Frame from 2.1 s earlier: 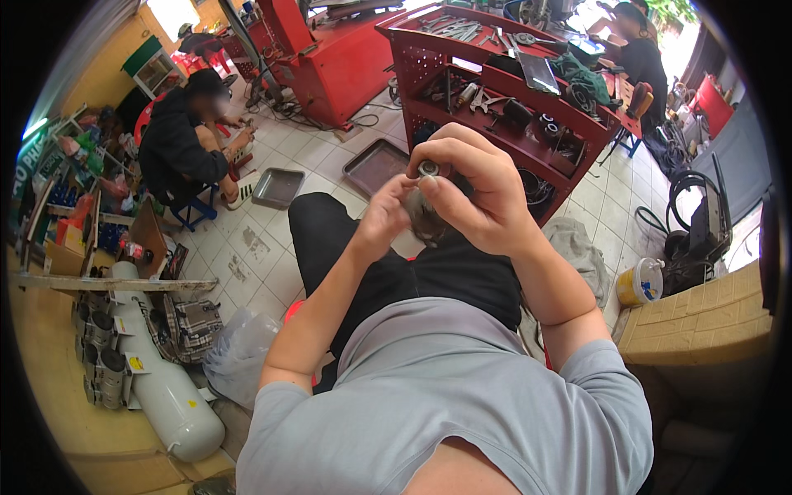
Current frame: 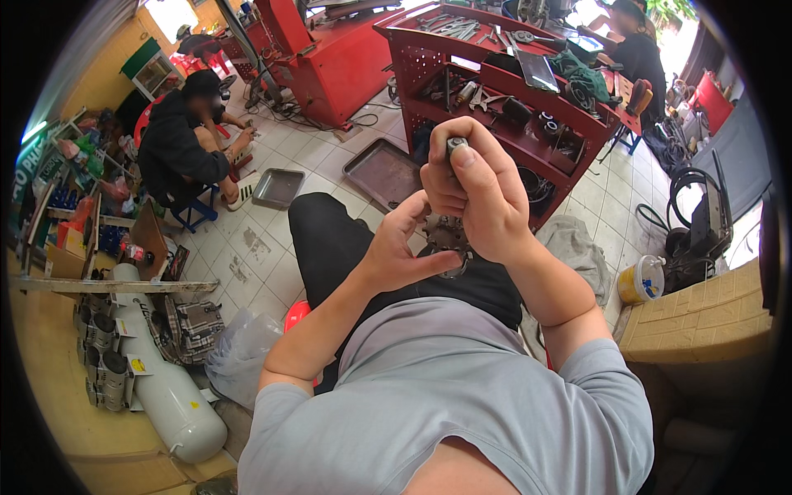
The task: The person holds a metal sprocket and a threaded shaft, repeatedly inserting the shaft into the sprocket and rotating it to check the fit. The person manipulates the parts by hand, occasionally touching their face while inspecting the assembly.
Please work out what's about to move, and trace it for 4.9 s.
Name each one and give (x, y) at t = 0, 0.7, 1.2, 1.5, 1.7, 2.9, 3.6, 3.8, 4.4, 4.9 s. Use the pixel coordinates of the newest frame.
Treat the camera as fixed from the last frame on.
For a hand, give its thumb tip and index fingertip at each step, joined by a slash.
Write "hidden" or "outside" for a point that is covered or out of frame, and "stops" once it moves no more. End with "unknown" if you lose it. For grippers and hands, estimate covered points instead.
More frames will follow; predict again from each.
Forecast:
toothed metal sprocket assembly: hidden (460, 228) (446, 238) (449, 235) (457, 231) (442, 229) (448, 226) (449, 228) (435, 239) (435, 241)
threaded metal shaft: hidden (472, 152) (457, 165) (460, 163) (472, 155) (461, 157) (469, 158) (469, 157) (445, 169) (444, 171)

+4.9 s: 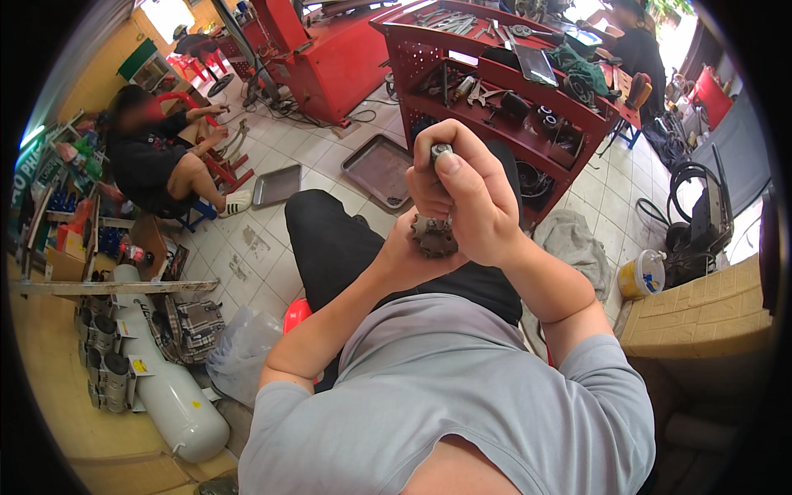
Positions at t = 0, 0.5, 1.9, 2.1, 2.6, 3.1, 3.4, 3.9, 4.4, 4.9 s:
toothed metal sprocket assembly: (433, 236) (436, 232) (431, 217) (436, 219) (421, 219) stops
threaded metal shaft: (439, 166) (445, 161) (455, 139) (460, 144) (419, 174) (422, 178) (417, 181) (428, 185) (425, 194) (425, 179)
left hand: (464, 259)/(455, 218) (466, 257)/(455, 205) (399, 189)/(406, 163) (451, 254)/(446, 186) (454, 238)/(428, 180) (454, 233)/(424, 178) (452, 235)/(423, 181) (459, 239)/(430, 185) (456, 235)/(424, 196) (457, 233)/(423, 198)
right hand: (440, 160)/(414, 166) (447, 150)/(423, 158) (453, 139)/(445, 127) (455, 143)/(449, 129) (437, 136)/(418, 111) (420, 150)/(423, 128) (419, 161)/(399, 129) (424, 169)/(434, 137) (433, 164)/(426, 129) (433, 162)/(441, 105)

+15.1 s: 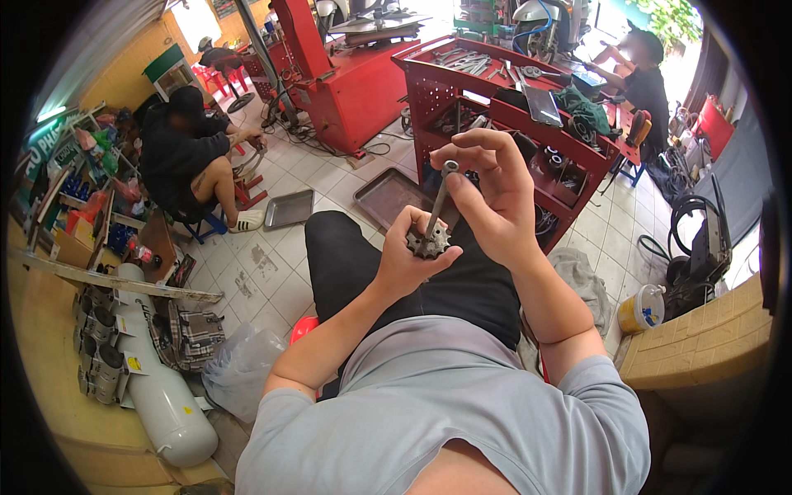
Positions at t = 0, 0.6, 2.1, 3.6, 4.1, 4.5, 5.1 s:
right hand: (444, 181)/(456, 140) (445, 177)/(456, 139) (446, 177)/(457, 138) (442, 177)/(446, 143) (437, 178)/(427, 157) (440, 172)/(431, 158) (436, 174)/(436, 149)

